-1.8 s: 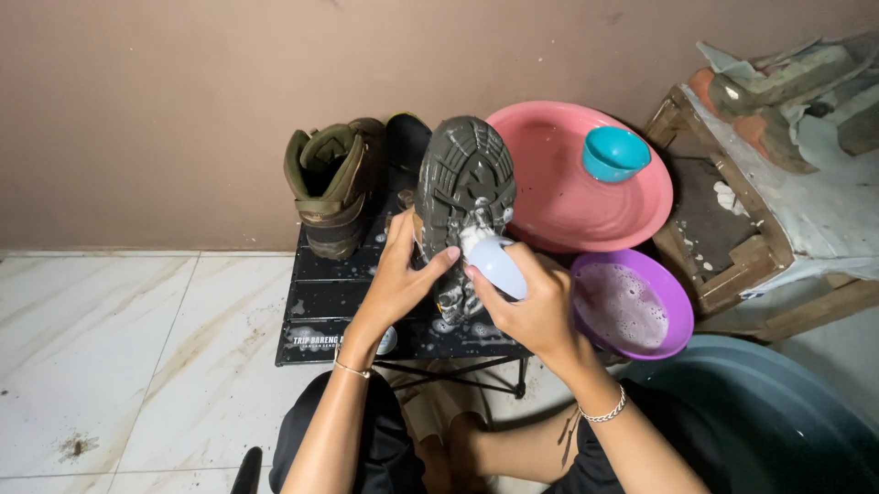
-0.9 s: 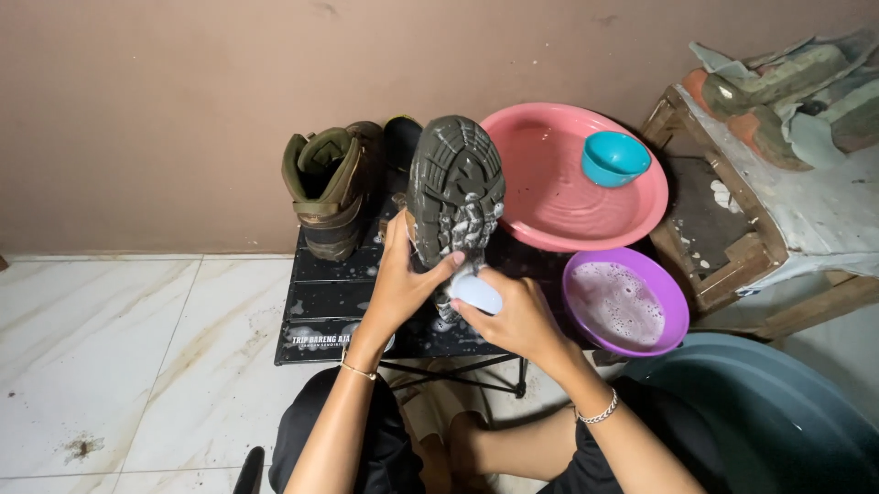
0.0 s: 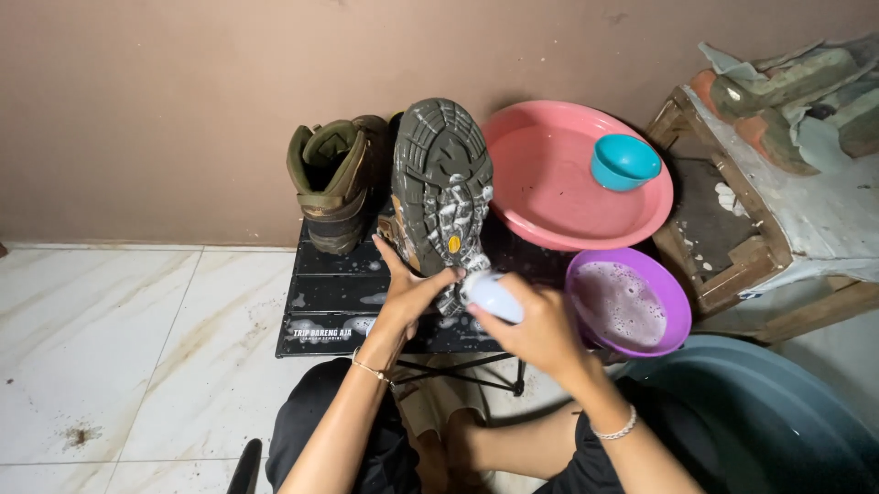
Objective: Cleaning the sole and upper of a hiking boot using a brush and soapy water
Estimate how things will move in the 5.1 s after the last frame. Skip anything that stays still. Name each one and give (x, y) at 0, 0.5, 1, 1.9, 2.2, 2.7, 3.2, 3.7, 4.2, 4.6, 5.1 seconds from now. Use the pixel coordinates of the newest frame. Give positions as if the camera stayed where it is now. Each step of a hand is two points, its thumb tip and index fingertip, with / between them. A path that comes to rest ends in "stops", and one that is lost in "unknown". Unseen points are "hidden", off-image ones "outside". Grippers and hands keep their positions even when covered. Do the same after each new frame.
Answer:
brown hiking boot: (439, 209) (425, 198) (412, 203) (393, 203) (388, 210) (391, 219) (398, 229) (412, 262) (424, 276) (431, 268) (428, 267)
pale blue scrub brush: (493, 296) (503, 287) (509, 291) (498, 308) (507, 295) (522, 280) (495, 294) (505, 295) (510, 297) (489, 284) (511, 247)
left hand: (463, 266)/(380, 241) (466, 254)/(405, 226) (454, 254)/(413, 238) (435, 248)/(423, 249) (435, 244)/(428, 250) (452, 268)/(435, 274) (463, 269)/(445, 279) (464, 279)/(470, 282) (492, 308)/(495, 325) (427, 329)/(396, 250) (430, 331)/(402, 273)
right hand: (473, 305)/(490, 293) (484, 289)/(507, 288) (493, 298)/(517, 296) (474, 311)/(495, 306) (484, 297)/(505, 286) (499, 280)/(517, 282) (465, 287)/(491, 290) (485, 296)/(513, 299) (491, 298)/(518, 304) (468, 290)/(492, 290) (496, 250)/(520, 251)

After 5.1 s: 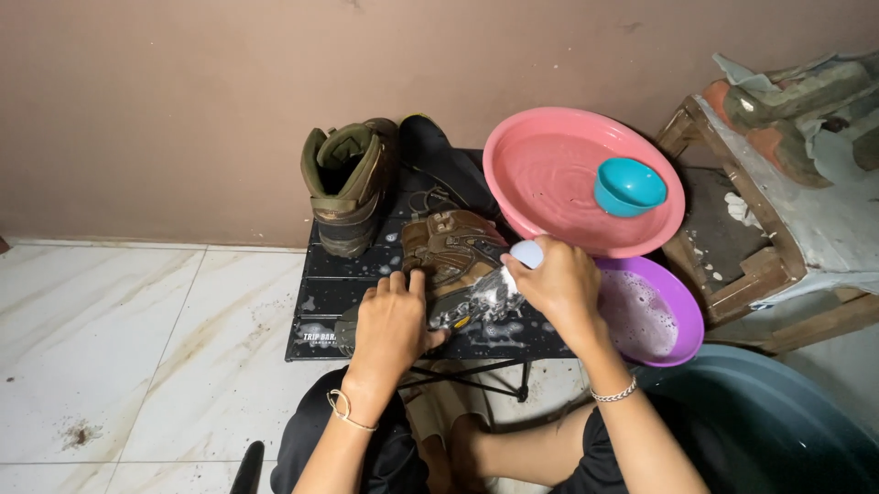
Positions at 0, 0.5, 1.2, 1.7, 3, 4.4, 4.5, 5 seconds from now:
pale blue scrub brush: (525, 257) (467, 296) (490, 284) (490, 314) (527, 291) (482, 313) (493, 307) (498, 301)
left hand: (440, 339)/(414, 281) (440, 338)/(412, 277) (441, 340)/(414, 275) (440, 327)/(412, 268) (415, 294)/(401, 255) stops
right hand: (510, 260)/(534, 261) (444, 308)/(458, 300) (470, 295)/(486, 286) (472, 319)/(499, 320) (506, 299)/(526, 285) (462, 320)/(485, 315) (471, 310)/(498, 304) (480, 306)/(502, 299)

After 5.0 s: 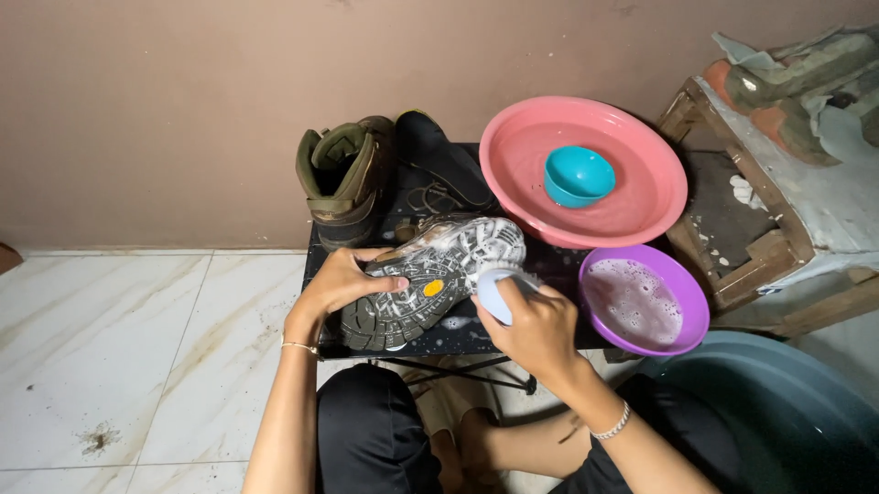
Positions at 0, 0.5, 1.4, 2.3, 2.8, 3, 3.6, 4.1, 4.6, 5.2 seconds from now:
pale blue scrub brush: (496, 294) (609, 276) (495, 276) (541, 225) (505, 238) (509, 238) (530, 229) (530, 248) (546, 249) (505, 310)
right hand: (478, 300)/(500, 292) (596, 291)/(616, 284) (474, 276)/(497, 277) (524, 224)/(542, 226) (485, 235)/(509, 240) (492, 234)/(514, 237) (511, 227)/(533, 240) (509, 239)/(534, 251) (530, 247)/(555, 260) (489, 308)/(511, 317)

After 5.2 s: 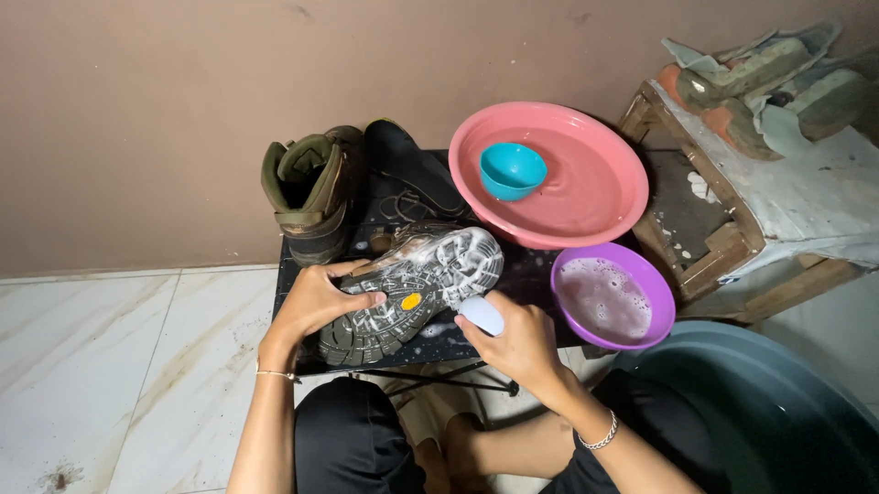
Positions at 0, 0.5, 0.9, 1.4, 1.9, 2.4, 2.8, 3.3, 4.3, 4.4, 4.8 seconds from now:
brown hiking boot: (408, 288) (404, 288) (408, 286) (408, 280) (412, 274) (414, 273) (414, 272) (421, 270) (399, 282) (400, 286) (406, 290)
pale blue scrub brush: (479, 314) (580, 268) (513, 252) (504, 254) (511, 249) (475, 267) (499, 254) (545, 249) (529, 268) (519, 275) (530, 261)
left hand: (385, 299)/(375, 261) (383, 300)/(372, 260) (387, 309)/(375, 267) (376, 315)/(361, 272) (412, 325)/(398, 271) (417, 323)/(398, 271) (410, 327)/(397, 273) (398, 324)/(387, 267) (483, 303)/(481, 273) (487, 309)/(485, 283) (472, 328)/(444, 235)
right hand: (463, 314)/(486, 321) (563, 273)/(586, 266) (493, 243)/(511, 254) (483, 249)/(503, 257) (491, 247)/(513, 251) (456, 271)/(482, 267) (483, 252)/(506, 255) (527, 247)/(549, 254) (507, 257)/(524, 266) (493, 267)/(515, 275) (509, 254)/(523, 261)

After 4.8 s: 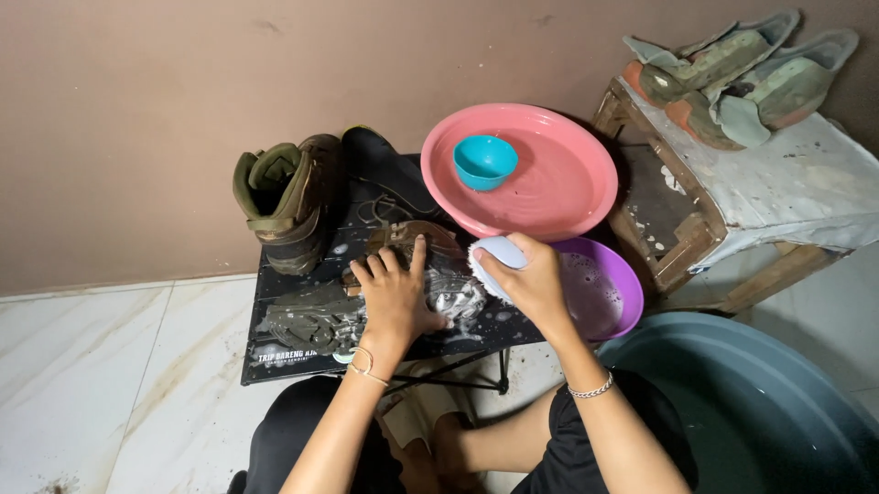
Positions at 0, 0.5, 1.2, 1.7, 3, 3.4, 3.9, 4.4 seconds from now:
brown hiking boot: (380, 291) (385, 285) (444, 235) (395, 257) (354, 264) (326, 277) (327, 272) (313, 287)
pale blue scrub brush: (496, 258) (469, 281) (507, 241) (465, 256) (397, 338) (388, 300) (357, 329) (367, 318)
left hand: (448, 326)/(416, 236) (435, 335)/(419, 246) (455, 308)/(402, 223) (345, 316)/(352, 284) (306, 294)/(360, 295) (287, 302)/(335, 303) (302, 320)/(335, 318) (305, 332)/(255, 355)
right hand: (475, 252)/(490, 259) (446, 288)/(463, 285) (505, 246)/(497, 252) (442, 273)/(462, 253) (382, 366)/(416, 358) (376, 314)/(405, 313) (335, 354)/(363, 342) (350, 340)/(365, 318)

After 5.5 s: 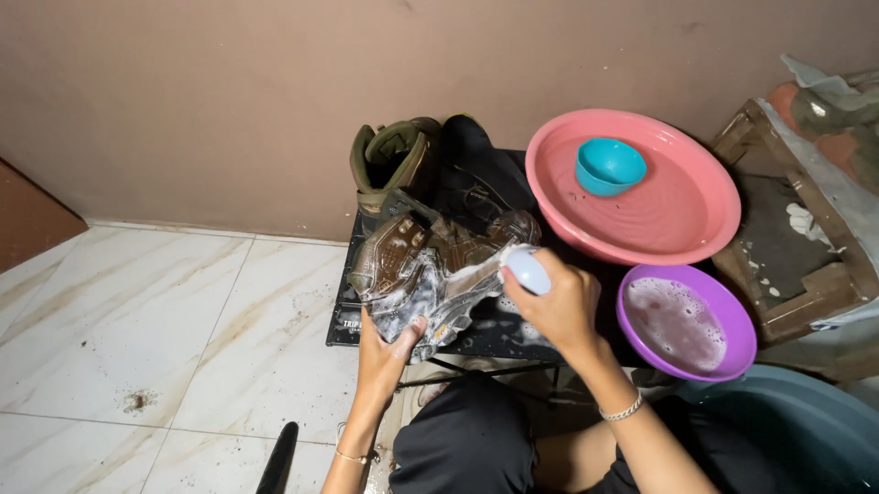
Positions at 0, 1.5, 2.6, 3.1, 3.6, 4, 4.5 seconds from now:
brown hiking boot: (430, 268) (462, 270) (470, 298) (459, 289) (455, 277) (457, 295) (460, 293)
pale blue scrub brush: (525, 269) (534, 279) (655, 293) (586, 261) (540, 305) (544, 288) (545, 277)
left hand: (421, 320)/(361, 306) (462, 318)/(414, 274) (443, 348)/(370, 274) (431, 293)/(390, 255) (425, 277)/(389, 250) (426, 304)/(387, 263) (429, 303)/(389, 256)
right hand: (506, 270)/(522, 260) (515, 279)/(540, 287) (642, 299)/(671, 305) (565, 263)/(589, 259) (516, 310)/(539, 316) (525, 297)/(545, 293) (528, 280)/(551, 281)

